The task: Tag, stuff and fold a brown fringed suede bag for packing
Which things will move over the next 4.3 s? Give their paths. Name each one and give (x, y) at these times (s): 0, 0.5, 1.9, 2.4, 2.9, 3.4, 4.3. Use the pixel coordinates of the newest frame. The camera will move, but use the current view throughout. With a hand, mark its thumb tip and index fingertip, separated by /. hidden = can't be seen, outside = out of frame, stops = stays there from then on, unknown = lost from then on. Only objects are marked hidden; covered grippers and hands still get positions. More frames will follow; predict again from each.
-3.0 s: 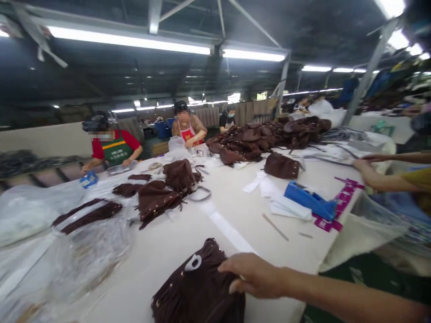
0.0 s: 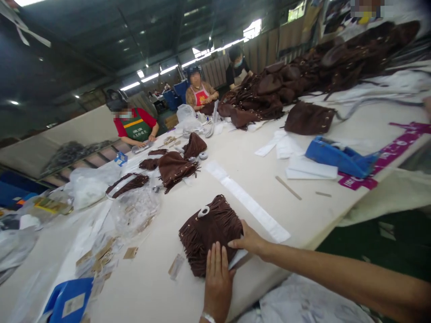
brown fringed suede bag: (211, 235) (235, 189) (233, 194) (227, 203) (228, 203) (231, 203) (233, 204)
folded white padding sheet: (238, 257) (256, 198) (259, 195) (259, 195) (259, 204) (262, 206) (261, 211)
long translucent white wrapping strip: (248, 201) (248, 201) (261, 221) (262, 242) stops
left hand: (229, 266)/(225, 250) (240, 216)/(243, 201) (247, 216)/(251, 201) (244, 228)/(246, 212) (240, 229)/(245, 216) (242, 229)/(244, 223) (240, 228)/(246, 222)
right hand: (230, 242)/(232, 224) (248, 191)/(247, 181) (264, 225)/(261, 217) (257, 243)/(253, 236) (262, 200)/(258, 198) (261, 199)/(259, 201) (265, 198)/(258, 200)

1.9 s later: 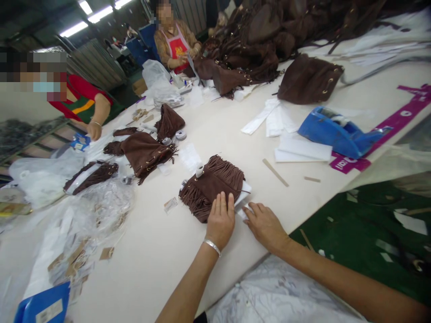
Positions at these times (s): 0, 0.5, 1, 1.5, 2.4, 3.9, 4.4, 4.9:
brown fringed suede bag: (212, 188) (205, 198) (207, 198) (211, 196) (212, 198) (210, 206) (210, 197) (192, 187)
folded white padding sheet: (244, 192) (244, 192) (241, 204) (244, 203) (243, 209) (236, 228) stops
long translucent white wrapping strip: (243, 213) (193, 164) stops
left hand: (228, 211)/(232, 196) (224, 224)/(227, 209) (221, 225)/(226, 212) (223, 225)/(225, 217) (220, 225)/(226, 218) (216, 213)/(202, 199) (216, 209)/(208, 201) unknown
right hand: (247, 219)/(244, 210) (238, 239)/(234, 231) (245, 191)/(242, 189) (245, 190)/(242, 191) (249, 190)/(241, 192) (225, 208)/(213, 195) (179, 170)/(180, 171) (176, 187)/(175, 189)

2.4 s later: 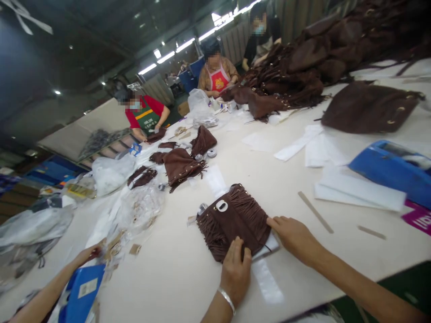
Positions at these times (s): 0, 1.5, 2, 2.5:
brown fringed suede bag: (234, 223) (231, 231) (232, 221) (215, 206)
folded white padding sheet: (267, 246) (257, 264) stops
left hand: (240, 256)/(247, 249) (236, 241)/(224, 222) (236, 236)/(229, 224) unknown
right hand: (277, 224)/(267, 224) (246, 237)/(235, 220) (206, 187)/(206, 189) (200, 202)/(199, 204)

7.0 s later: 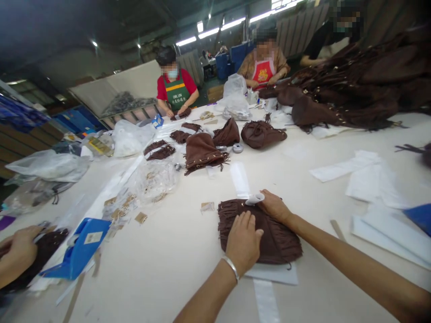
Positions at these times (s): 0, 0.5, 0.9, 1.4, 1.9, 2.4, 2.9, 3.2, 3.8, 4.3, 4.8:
brown fringed suede bag: (260, 232) (255, 233) (253, 236) (261, 233) (264, 232) (261, 232) (258, 241) (254, 233) (250, 232) (256, 235) (256, 235)
left hand: (259, 231)/(254, 216) (260, 240)/(253, 220) (263, 251)/(265, 232) (282, 292)/(284, 254) (278, 283)/(284, 255) (277, 282)/(283, 257) (277, 288)/(281, 259) (276, 286)/(268, 251) (272, 277)/(260, 234) (276, 281)/(261, 237) (275, 282)/(262, 239)
right hand: (257, 201)/(257, 204) (276, 228)/(271, 218) (284, 279)/(270, 254) (298, 292)/(295, 249) (299, 287)/(292, 249) (296, 284)/(292, 251) (271, 226)/(269, 209) (256, 223)/(248, 221) (265, 241)/(256, 230) outside outside

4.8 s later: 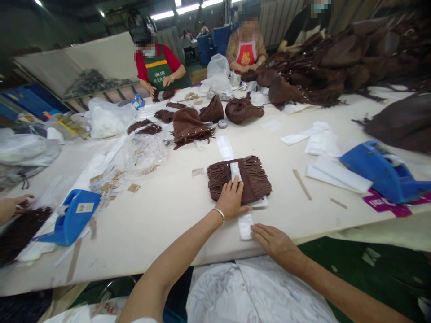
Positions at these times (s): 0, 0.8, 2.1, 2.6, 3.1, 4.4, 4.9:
right hand: (261, 239)/(252, 236) (266, 247)/(252, 243) unknown

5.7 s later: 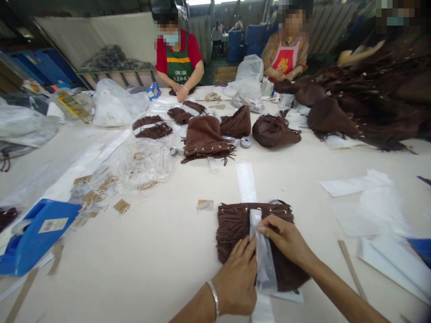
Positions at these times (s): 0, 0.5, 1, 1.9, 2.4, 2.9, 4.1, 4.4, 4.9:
brown fringed suede bag: (261, 245) (261, 243) (261, 243) (264, 241) stops
long translucent white wrapping strip: (265, 260) (263, 255) (262, 253) (264, 234) (263, 231) (262, 234) stops
left hand: (256, 288)/(264, 248) (256, 255)/(261, 258) (252, 243)/(255, 243) (264, 243)/(261, 230) (266, 242)/(260, 230) (264, 243)/(261, 230) (259, 245)/(259, 237) (256, 245)/(258, 236) (252, 241)/(257, 231)
right hand: (262, 227)/(263, 231) (261, 225)/(258, 222) (260, 223)/(260, 222) (254, 177)/(250, 171) (249, 174)/(247, 175) (246, 173)/(246, 168) (265, 240)/(265, 241) (265, 244)/(266, 245) (266, 248)/(264, 251)

